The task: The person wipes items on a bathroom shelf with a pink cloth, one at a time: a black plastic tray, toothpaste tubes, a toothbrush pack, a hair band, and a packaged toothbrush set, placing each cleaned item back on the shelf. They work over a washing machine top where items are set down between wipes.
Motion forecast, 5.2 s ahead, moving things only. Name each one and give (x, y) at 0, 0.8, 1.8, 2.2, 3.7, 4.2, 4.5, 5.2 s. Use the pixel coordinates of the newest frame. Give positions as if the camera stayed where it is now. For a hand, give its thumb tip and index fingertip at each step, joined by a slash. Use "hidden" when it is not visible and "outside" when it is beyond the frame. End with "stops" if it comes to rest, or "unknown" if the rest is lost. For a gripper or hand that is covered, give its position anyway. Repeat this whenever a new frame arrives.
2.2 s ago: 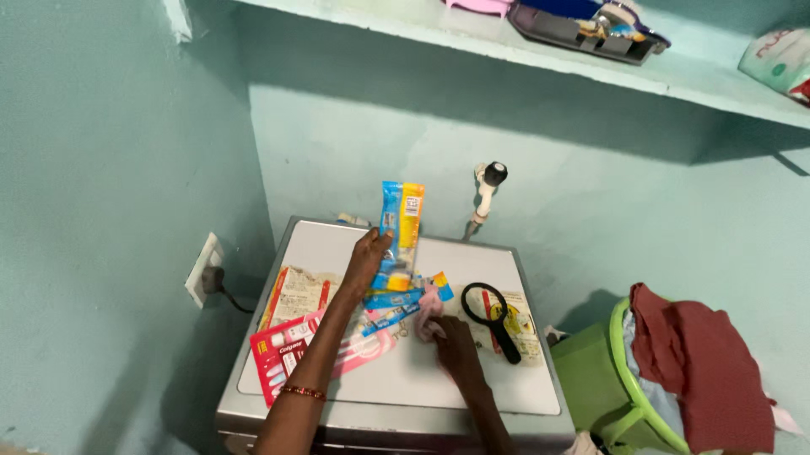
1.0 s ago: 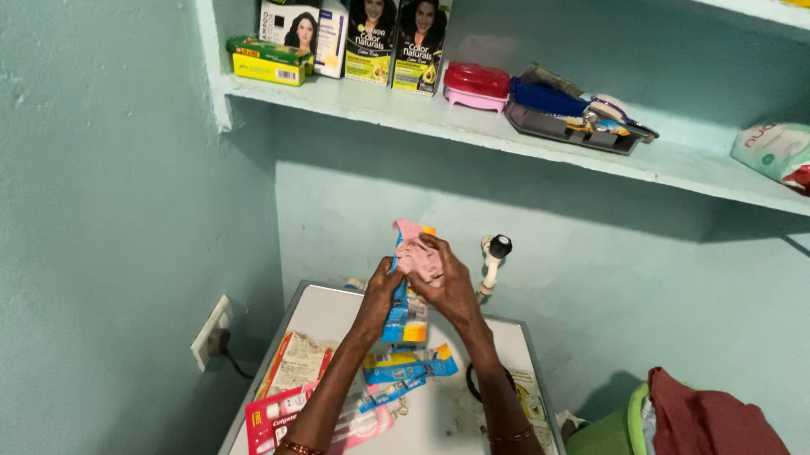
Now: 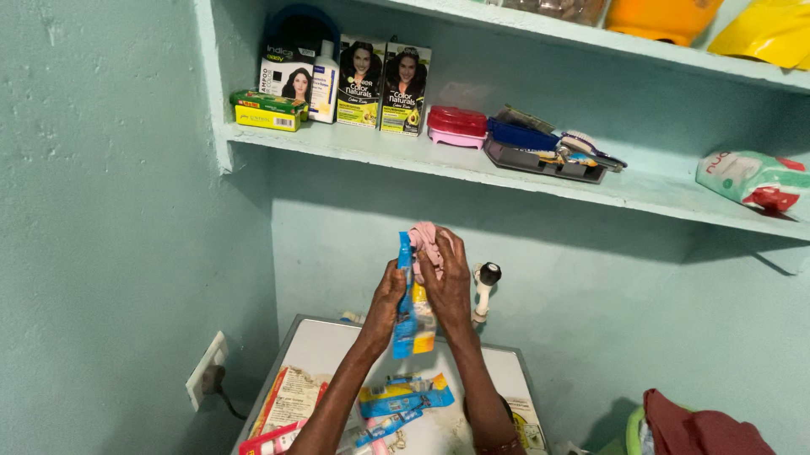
blue and yellow Gillette razor pack: (413, 296) (424, 258) (428, 263) (423, 244) (434, 200) (422, 211) (429, 211) (434, 209)
pink cloth: (427, 246) (437, 239) (454, 206) (431, 251) (452, 200) (444, 166) (454, 158) (460, 191)
left hand: (394, 268)/(415, 260) (408, 216)/(435, 220) (408, 225)/(440, 226) (415, 212)/(436, 212) (431, 162)/(465, 167) (407, 160)/(452, 171) (410, 158)/(454, 163) (422, 156)/(458, 149)
right hand: (419, 257)/(428, 234) (419, 247)/(421, 235) (439, 215)/(440, 202) (408, 267)/(410, 249) (438, 210)/(451, 186) (432, 186)/(435, 162) (442, 177)/(438, 159) (447, 205)/(450, 188)

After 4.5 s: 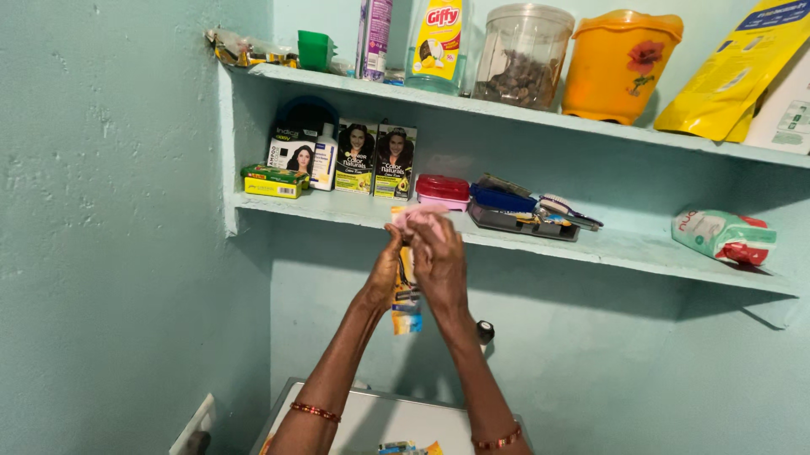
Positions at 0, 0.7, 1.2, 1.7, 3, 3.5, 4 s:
blue and yellow Gillette razor pack: (406, 270) (412, 268) (423, 252) (392, 220) (390, 249) (382, 246) (382, 240)
pink cloth: (425, 222) (432, 251) (454, 298) (435, 246) (406, 212) (382, 214) (388, 229)
left hand: (388, 223)/(429, 226) (398, 221)/(432, 214) (409, 207)/(444, 194) (390, 213)/(419, 205) (375, 236)/(410, 242) (364, 230)/(400, 231) (356, 221)/(401, 229)
right hand: (416, 239)/(412, 223) (420, 264)/(423, 248) (451, 286)/(446, 267) (424, 248)/(432, 228) (398, 232)/(400, 208) (384, 233)/(378, 212) (387, 246)/(378, 226)

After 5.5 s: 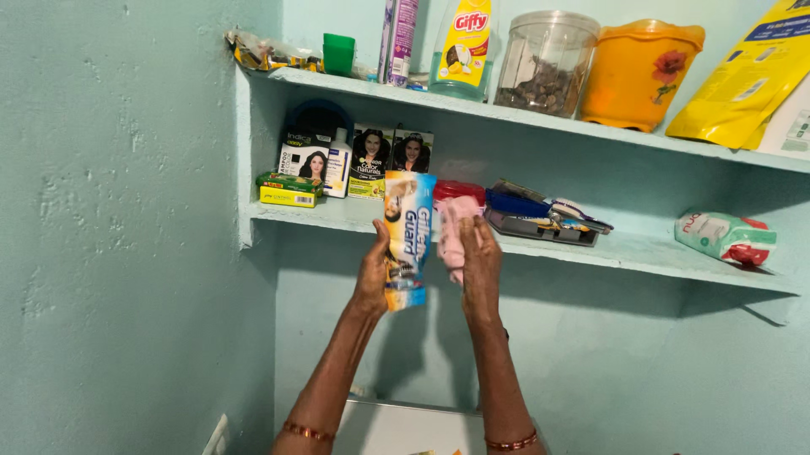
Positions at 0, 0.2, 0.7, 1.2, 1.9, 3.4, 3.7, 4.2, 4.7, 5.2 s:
blue and yellow Gillette razor pack: (408, 240) (415, 232) (400, 233) (400, 248) (408, 233) (419, 267) (404, 252) (390, 249) (411, 237) (494, 288)
pink cloth: (456, 233) (444, 261) (426, 244) (412, 199) (412, 236) (444, 205) (420, 240) (416, 266) hidden hidden
left hand: (377, 224)/(420, 230) (389, 211)/(416, 211) (392, 211)/(410, 203) (379, 203)/(420, 200) (376, 188)/(434, 198) (401, 227)/(438, 236) (375, 217)/(422, 215) (368, 214)/(400, 204) (423, 234)/(427, 222) (508, 301)/(537, 277)
right hand: (458, 224)/(459, 215) (428, 234)/(429, 228) (413, 239)/(429, 220) (409, 213)/(411, 195) (407, 261)/(401, 242) (441, 222)/(445, 208) (418, 250)/(418, 236) (425, 291)/(423, 280) outside (561, 293)/(558, 278)

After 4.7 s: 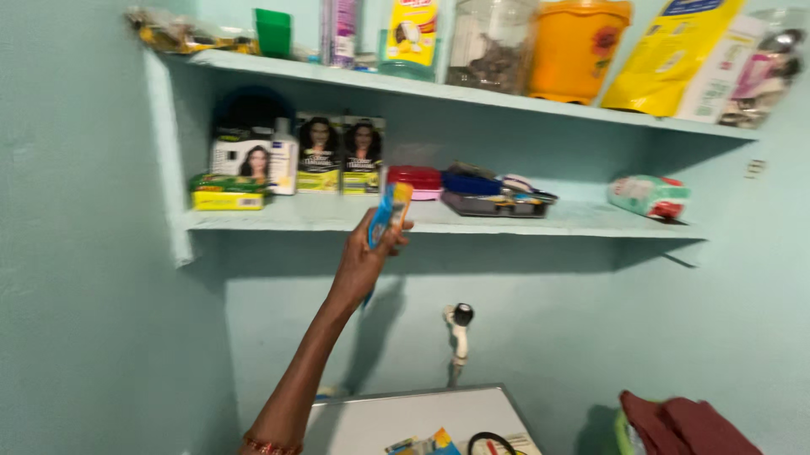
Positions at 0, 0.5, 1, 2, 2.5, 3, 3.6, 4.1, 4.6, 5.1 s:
blue and yellow Gillette razor pack: (385, 230) (468, 271) (529, 176) (525, 197) stops
blue and yellow Gillette razor pack: (428, 446) (428, 446) (428, 446) (428, 446) (428, 446) outside (430, 452) (432, 338) (430, 317) (415, 279)
pink cloth: hidden hidden hidden hidden outside outside outside (472, 318) (454, 286) (442, 256)
left hand: (400, 226)/(400, 213) (487, 282)/(512, 255) (512, 175)/(533, 159) (519, 199)/(510, 187) (452, 333)/(441, 322) outside/(413, 451) (429, 444)/(420, 438) (436, 345)/(438, 309) (426, 299)/(433, 273) (389, 256)/(423, 244)
right hand: (630, 422)/(634, 409) (534, 268)/(528, 253) (562, 166)/(555, 160) (559, 178)/(554, 175) (471, 407)/(464, 399) outside outside (449, 334)/(458, 310) (440, 288)/(439, 274) (427, 269)/(422, 253)

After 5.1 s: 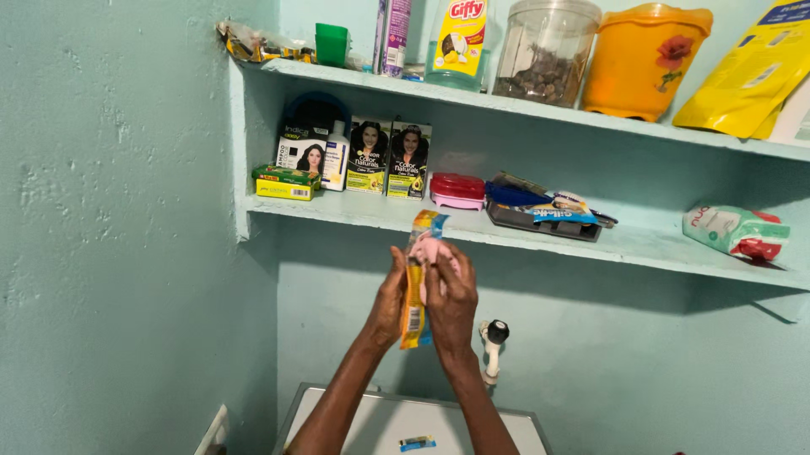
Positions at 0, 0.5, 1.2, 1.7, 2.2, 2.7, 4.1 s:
blue and yellow Gillette razor pack: (419, 281) (418, 270) (412, 248) (410, 235) (432, 230) (412, 249) (424, 205)
pink cloth: (433, 257) (430, 236) (420, 257) (455, 265) (457, 260) (454, 216) (426, 230)
left hand: (388, 252)/(428, 246) (403, 244)/(427, 234) (389, 225)/(423, 224) (382, 210)/(412, 199) (451, 220)/(418, 185) (405, 201)/(434, 204) (398, 158)/(445, 152)
right hand: (425, 271)/(423, 254) (425, 256)/(425, 236) (418, 273)/(417, 255) (453, 266)/(460, 253) (439, 256)/(449, 241) (458, 205)/(455, 198) (433, 252)/(421, 239)

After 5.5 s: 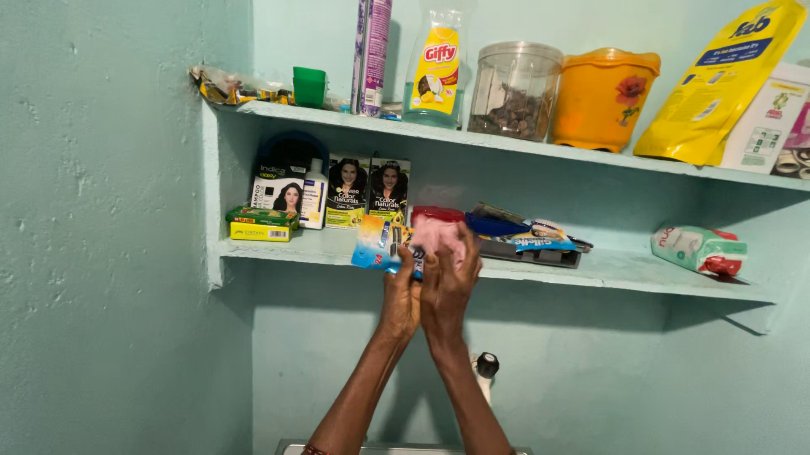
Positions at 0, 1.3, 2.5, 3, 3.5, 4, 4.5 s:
blue and yellow Gillette razor pack: (408, 250) (412, 275) (413, 279) (413, 273) (402, 262) (397, 249) (395, 250)
pink cloth: (438, 238) (430, 254) (444, 279) (426, 241) (410, 259) (413, 279) (428, 318)
left hand: (402, 248)/(419, 238) (418, 265)/(425, 273) (421, 257)/(410, 229) (398, 233)/(433, 227) (378, 219)/(426, 223) (356, 217)/(400, 209) (353, 222)/(399, 212)
right hand: (430, 254)/(435, 236) (424, 261)/(424, 249) (442, 252)/(440, 244) (427, 242)/(429, 227) (406, 277)/(404, 260) (407, 296)/(407, 280) (434, 291)/(441, 277)

